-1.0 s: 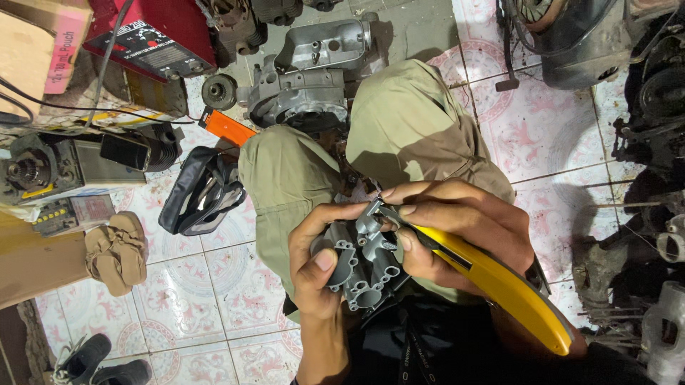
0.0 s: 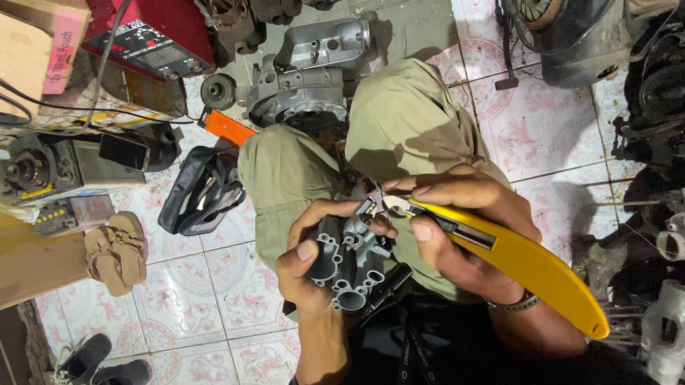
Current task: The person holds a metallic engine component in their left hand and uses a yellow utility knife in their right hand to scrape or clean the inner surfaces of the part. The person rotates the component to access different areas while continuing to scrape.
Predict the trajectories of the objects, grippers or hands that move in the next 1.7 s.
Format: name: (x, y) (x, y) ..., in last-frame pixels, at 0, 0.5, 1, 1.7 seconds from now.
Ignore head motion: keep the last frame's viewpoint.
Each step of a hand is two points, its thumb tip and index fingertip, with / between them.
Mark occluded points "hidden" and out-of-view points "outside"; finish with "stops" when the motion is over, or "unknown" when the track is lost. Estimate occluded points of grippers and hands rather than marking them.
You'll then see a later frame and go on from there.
yellow utility knife: (505, 252) (505, 249) (513, 241) (523, 250)
right hand: (416, 223)/(425, 196) (415, 224)/(422, 198) (424, 224)/(422, 200) (425, 231)/(424, 213)

